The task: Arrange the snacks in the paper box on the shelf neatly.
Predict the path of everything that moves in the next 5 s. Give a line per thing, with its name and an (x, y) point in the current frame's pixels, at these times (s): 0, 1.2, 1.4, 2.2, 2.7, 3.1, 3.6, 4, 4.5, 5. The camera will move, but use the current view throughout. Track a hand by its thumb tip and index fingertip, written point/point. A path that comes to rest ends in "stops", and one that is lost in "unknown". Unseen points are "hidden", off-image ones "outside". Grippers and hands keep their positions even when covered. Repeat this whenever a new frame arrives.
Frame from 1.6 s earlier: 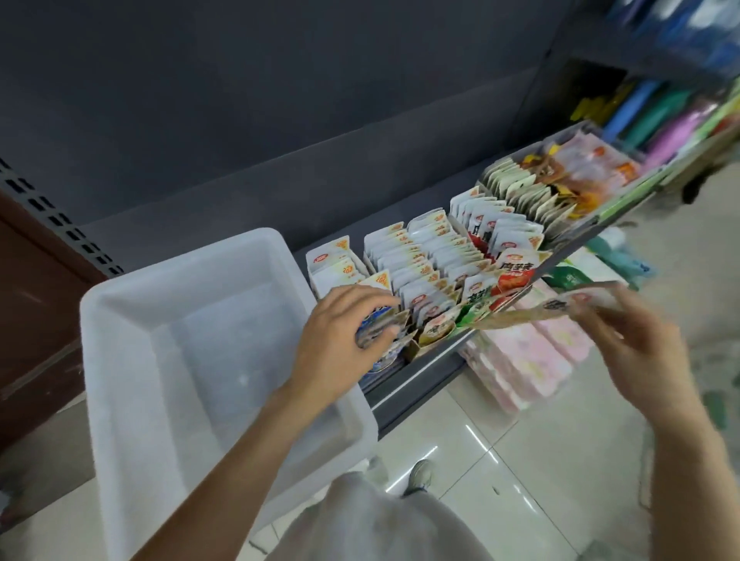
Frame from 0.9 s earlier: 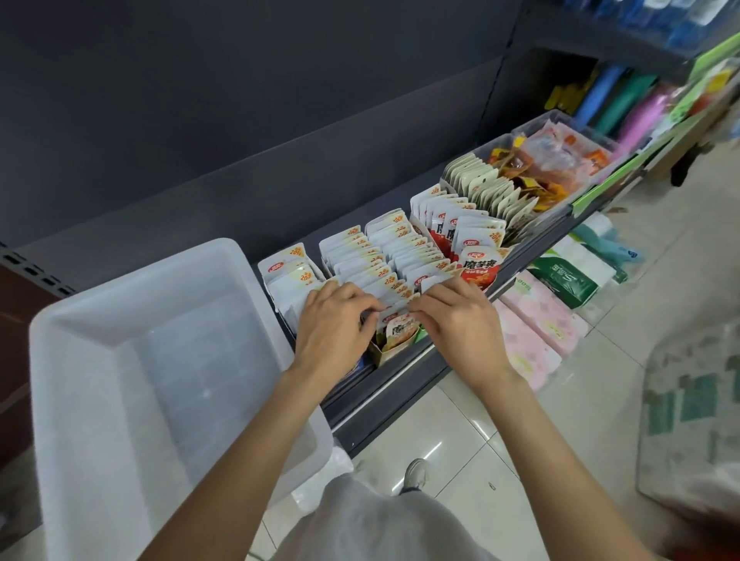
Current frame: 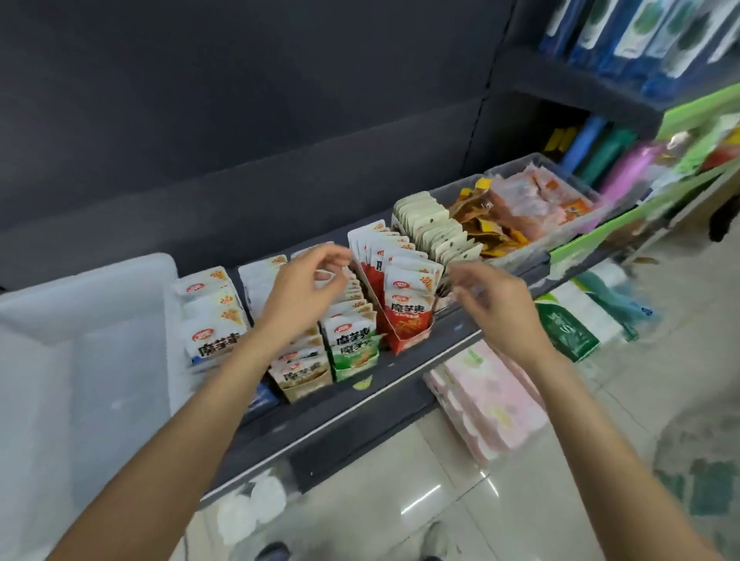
paper box of red snack packets: (394, 283) (395, 281) (397, 281) (401, 279) (400, 277) (403, 270) stops
left hand: (345, 273)/(356, 255) (366, 246)/(357, 227) (355, 231)/(357, 224) (387, 266)/(368, 243) (380, 261)/(369, 239) (371, 253)/(365, 240) (355, 243)/(352, 220) (389, 243)/(359, 236) (390, 242)/(362, 228) (410, 280)/(357, 246)
right hand: (456, 288)/(448, 266) (386, 234)/(384, 218) (381, 224)/(373, 219) (396, 261)/(395, 248) (399, 241)/(399, 242) (409, 251)/(407, 239) (415, 230)/(399, 217) (398, 273)/(396, 231) (401, 266)/(388, 217) (386, 216)/(368, 212)

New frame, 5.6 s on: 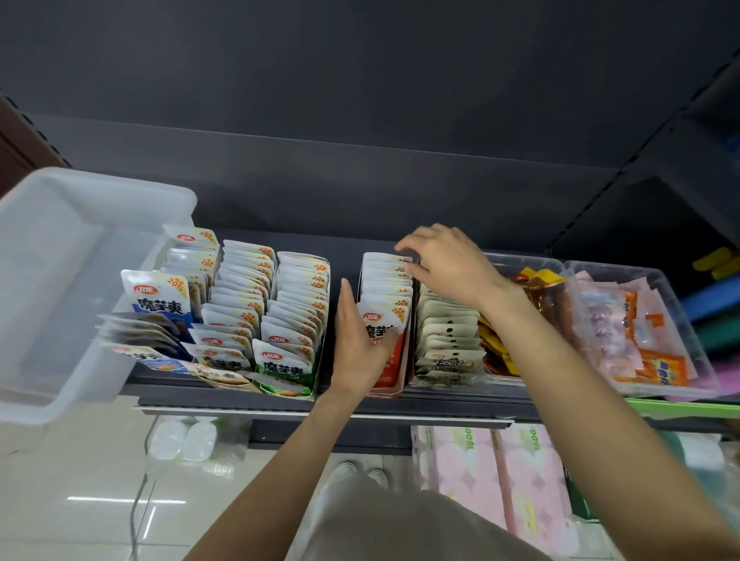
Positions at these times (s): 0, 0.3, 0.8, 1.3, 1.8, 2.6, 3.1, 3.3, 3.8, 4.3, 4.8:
paper box of green snack packets: (295, 324) (295, 324) (295, 324) (295, 324) (295, 324) (295, 324) (261, 317) (261, 314) (270, 320) (266, 321) (273, 324)
left hand: (399, 326)/(346, 277) (397, 317)/(356, 276) (387, 281)/(358, 248) (381, 322)/(361, 288) (395, 348)/(371, 290) (275, 275)/(281, 267) (294, 267)/(297, 254) (292, 265)/(300, 263) (296, 272)/(295, 270) (293, 266)/(295, 258) (301, 262)/(302, 258)
right hand: (405, 261)/(397, 245) (413, 324)/(418, 316) (421, 260)/(405, 247) (413, 284)/(409, 258) (409, 289)/(399, 267) (327, 269)/(314, 253) (322, 259)/(319, 257) (323, 260)/(320, 257) (322, 260)/(321, 259) (316, 287)/(316, 272) (316, 291)/(319, 295)

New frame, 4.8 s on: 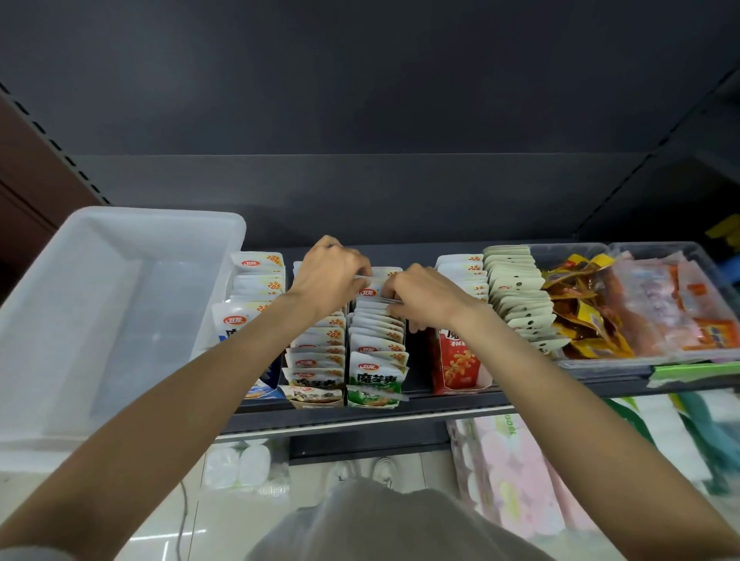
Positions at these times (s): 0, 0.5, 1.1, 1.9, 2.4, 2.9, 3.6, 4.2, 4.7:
paper box of green snack packets: (377, 339) (379, 332) (377, 327) (379, 321) (384, 315) (384, 312) (396, 313) stops
left hand: (370, 274)/(368, 269) (365, 270)/(367, 265) (369, 281)/(375, 269) (376, 283)/(382, 281) (372, 294)/(366, 257) (410, 318)/(364, 293) (388, 304)/(363, 278) (387, 315)/(360, 290) (387, 328)/(364, 305)
right hand: (393, 301)/(393, 304) (415, 315)/(395, 301) (399, 336)/(399, 299) (392, 334)/(390, 334) (436, 342)/(437, 296) (394, 321)/(399, 290) (411, 302)/(415, 274) (414, 321)/(431, 298) (432, 348)/(423, 328)

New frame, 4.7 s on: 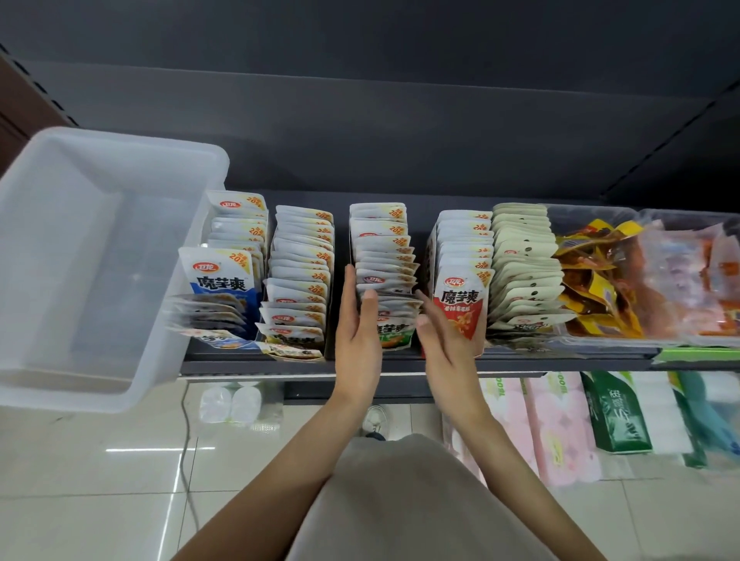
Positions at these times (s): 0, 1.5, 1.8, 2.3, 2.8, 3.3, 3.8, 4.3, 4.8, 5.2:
paper box of green snack packets: (384, 278) (391, 276) (382, 279) (390, 288) (390, 290) (389, 293) (388, 292) (386, 287) stops
left hand: (373, 289)/(351, 261) (388, 298)/(362, 267) (366, 276)/(338, 249) (376, 267)/(359, 240) (380, 254)/(361, 225) (382, 263)/(358, 230) (378, 256)/(353, 226) (377, 256)/(354, 224) (374, 279)/(352, 245) (370, 268)/(349, 240)
right hand: (420, 313)/(414, 290) (399, 312)/(415, 271) (396, 323)/(419, 260) (414, 279)/(413, 259) (398, 234)/(392, 200) (390, 221)/(378, 219) (386, 229)/(376, 216) (404, 244)/(406, 227) (374, 312)/(410, 256) (383, 234)/(410, 198)

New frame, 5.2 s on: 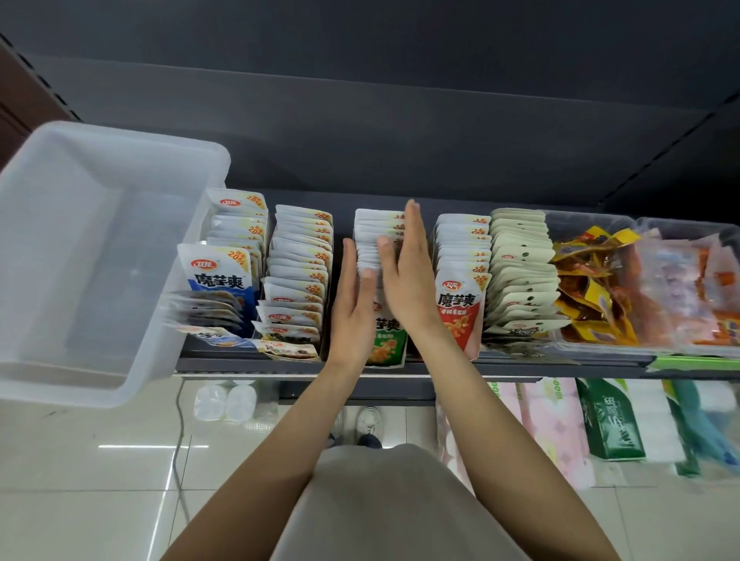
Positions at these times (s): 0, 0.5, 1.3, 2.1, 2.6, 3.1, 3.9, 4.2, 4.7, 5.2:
paper box of green snack packets: (379, 288) (385, 290) (390, 293) (392, 291) (391, 289) (405, 284) (406, 284) (399, 295) stops
left hand: (367, 269)/(348, 240) (371, 262)/(348, 231) (368, 254)/(355, 228) (372, 281)/(360, 251) (386, 294)/(368, 269) (397, 297)/(379, 263) (415, 296)/(399, 247) (287, 233)/(297, 207) (298, 238)/(303, 217) (281, 234)/(278, 231)
right hand: (382, 236)/(410, 201) (409, 240)/(412, 220) (420, 288)/(439, 245) (405, 317)/(418, 278) (404, 313)/(415, 280) (422, 301)/(436, 279) (425, 306)/(443, 253) (344, 250)/(336, 219) (320, 208)/(310, 208) (325, 216)/(311, 213)

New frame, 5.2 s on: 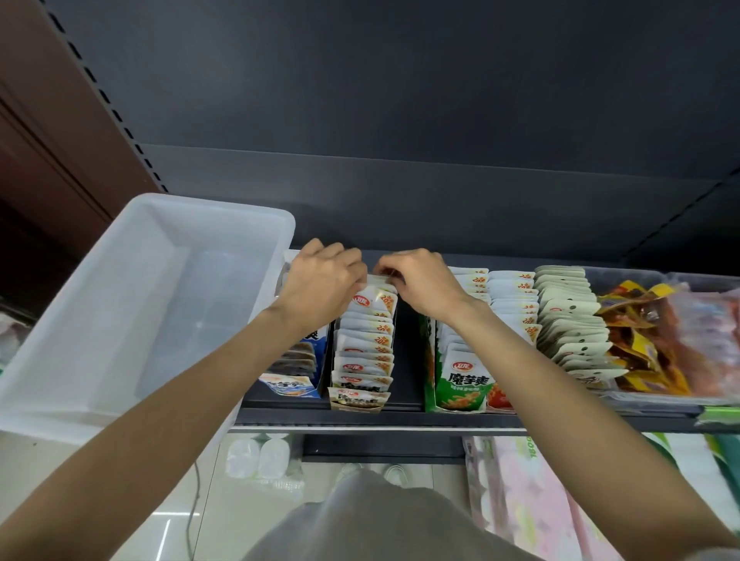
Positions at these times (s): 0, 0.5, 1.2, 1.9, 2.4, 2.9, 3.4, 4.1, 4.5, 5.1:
paper box of brown snack packets: (365, 341) (363, 344) (363, 344) (362, 346) (362, 344) (375, 321) (391, 305) (392, 328) (395, 328) (397, 336)
left hand: (349, 289)/(348, 287) (358, 307)/(357, 284) (364, 336)/(365, 305) (361, 344)/(363, 317) (351, 345)/(354, 328) (349, 332)/(362, 308) (385, 290)/(374, 266) (376, 309)/(368, 290) (374, 302)/(360, 278) (378, 295)/(364, 272)
right hand: (388, 273)/(375, 271) (375, 295)/(370, 284) (374, 306)/(361, 295) (367, 306)/(365, 298) (382, 305)/(373, 289) (389, 290)/(376, 275) (409, 290)/(413, 262) (413, 309)/(424, 285) (416, 303)/(424, 272) (407, 269)/(391, 273)

